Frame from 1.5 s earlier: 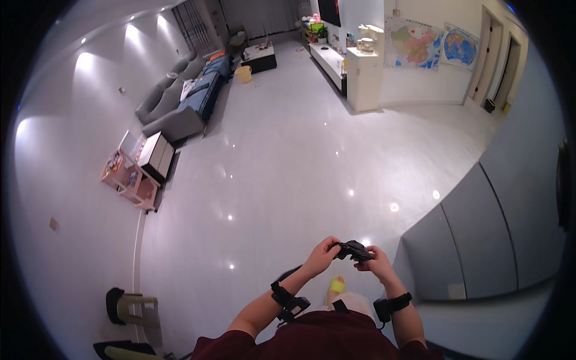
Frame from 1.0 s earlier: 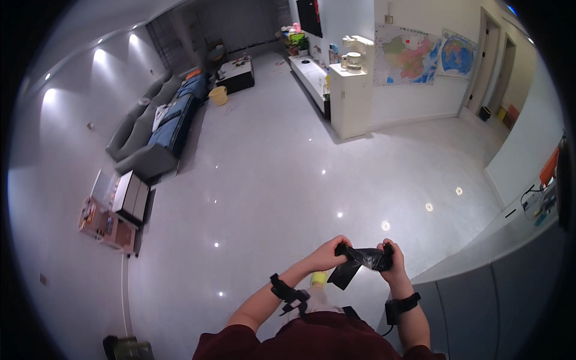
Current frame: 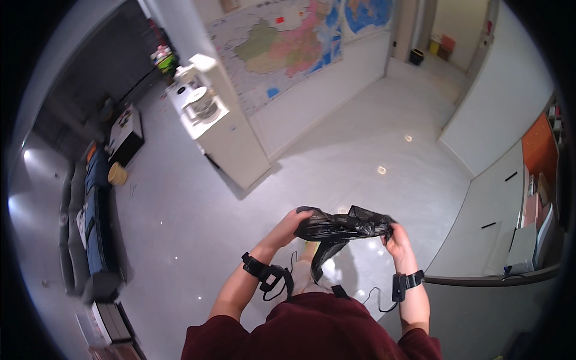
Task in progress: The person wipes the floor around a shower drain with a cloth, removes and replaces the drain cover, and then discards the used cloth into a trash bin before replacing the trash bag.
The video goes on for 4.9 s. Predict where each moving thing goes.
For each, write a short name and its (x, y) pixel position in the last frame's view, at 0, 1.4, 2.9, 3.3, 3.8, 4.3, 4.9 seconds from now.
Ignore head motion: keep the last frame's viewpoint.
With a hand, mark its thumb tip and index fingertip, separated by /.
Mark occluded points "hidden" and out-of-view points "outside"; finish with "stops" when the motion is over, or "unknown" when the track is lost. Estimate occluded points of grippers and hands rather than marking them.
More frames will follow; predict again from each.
black trash bag: (343, 229) (418, 58) (473, 67) (492, 81) (511, 98) (519, 115) (524, 117)
left hand: (311, 214)/(321, 213) (416, 56)/(417, 55) (470, 57)/(470, 58) (490, 71)/(489, 72) (511, 94)/(513, 97) (521, 111)/(522, 114) (525, 117)/(527, 119)
right hand: (387, 223)/(383, 218) (426, 48)/(426, 48) (483, 76)/(483, 78) (499, 87)/(500, 89) (513, 97)/(515, 101) (521, 121)/(523, 125) (528, 126)/(530, 128)

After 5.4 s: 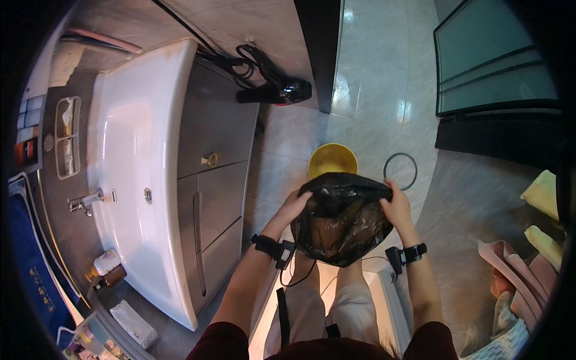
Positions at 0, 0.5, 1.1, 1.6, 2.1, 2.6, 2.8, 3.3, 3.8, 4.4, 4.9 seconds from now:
black trash bag: (340, 218) (339, 160) (338, 167) (336, 170) (336, 167) (330, 176) (330, 175) (332, 175) (337, 169) (346, 167) (349, 163)
yellow trash bin: (333, 161) hidden hidden hidden hidden hidden hidden hidden hidden (347, 169) (350, 164)
left hand: (311, 192)/(313, 191) (308, 161)/(319, 167) (307, 171)/(303, 170) (306, 168)/(297, 157) (323, 140)/(325, 145) (305, 188)/(302, 191) (311, 190)/(312, 188) (294, 180)/(289, 173) (316, 170)/(313, 161) (325, 170)/(321, 162) (330, 161)/(321, 154)
right hand: (383, 199)/(387, 180) (338, 180)/(338, 171) (319, 180)/(329, 170) (327, 177)/(327, 170) (359, 144)/(356, 143) (353, 194)/(355, 192) (350, 198)/(351, 195) (372, 183)/(374, 179) (324, 175)/(329, 170) (377, 168)/(374, 167) (397, 183)/(392, 184)

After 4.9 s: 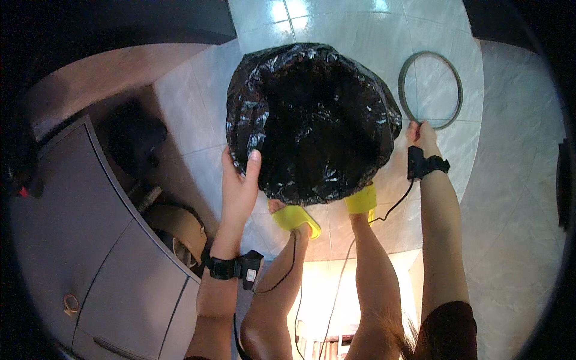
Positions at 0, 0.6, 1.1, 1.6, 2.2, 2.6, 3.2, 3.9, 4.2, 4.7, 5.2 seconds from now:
black trash bag: (312, 123) (310, 136) (303, 133) (294, 131) hidden hidden hidden hidden (90, 29) (77, 48) (73, 44)
yellow trash bin: (314, 128) (286, 159) (242, 162) (250, 155) hidden hidden hidden hidden (77, 30) (72, 49) (73, 44)
gray bin rim ring: (430, 90) (309, 139) (305, 136) (293, 134) hidden hidden hidden hidden (82, 33) (69, 51) (62, 50)
left hand: (254, 152)/(236, 140) (209, 150)/(238, 141) (243, 153)/(243, 139) (241, 154)/(245, 147) unknown
right hand: (422, 118)/(415, 122) (383, 154)/(386, 136) (378, 146)/(380, 126) (365, 130)/(364, 118) unknown

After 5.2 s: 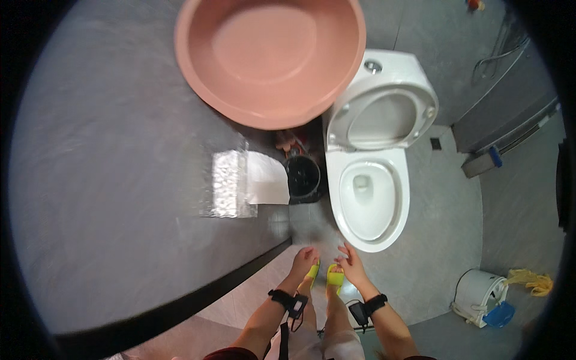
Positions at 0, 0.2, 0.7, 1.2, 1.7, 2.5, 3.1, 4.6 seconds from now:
left hand: (315, 250)/(316, 251) (310, 264)/(309, 256) (259, 291)/(254, 288) (219, 301)/(222, 297) (165, 302)/(171, 303) (418, 304)/(434, 285) (521, 239)/(530, 220) unknown
right hand: (340, 259)/(345, 244) (359, 261)/(364, 243) (391, 257)/(389, 253) (364, 281)/(348, 284) (247, 315)/(245, 306) (487, 340)/(489, 329) (536, 296)/(536, 291) unknown

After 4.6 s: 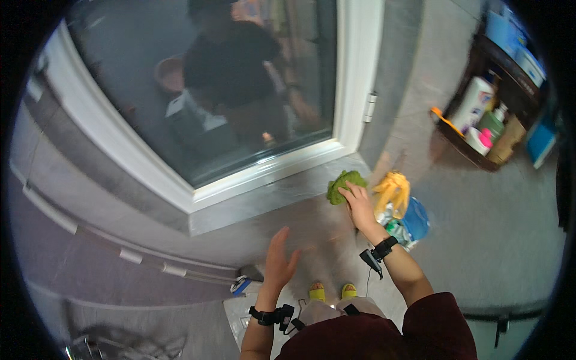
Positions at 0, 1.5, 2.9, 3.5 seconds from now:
green cloth: (345, 186) (458, 249) hidden hidden
orange toothbrush: (445, 121) (502, 285) hidden hidden
left hand: (296, 251)/(285, 229) (448, 252)/(453, 241) unknown
right hand: (349, 202)/(342, 187) (490, 286)/(494, 290) unknown

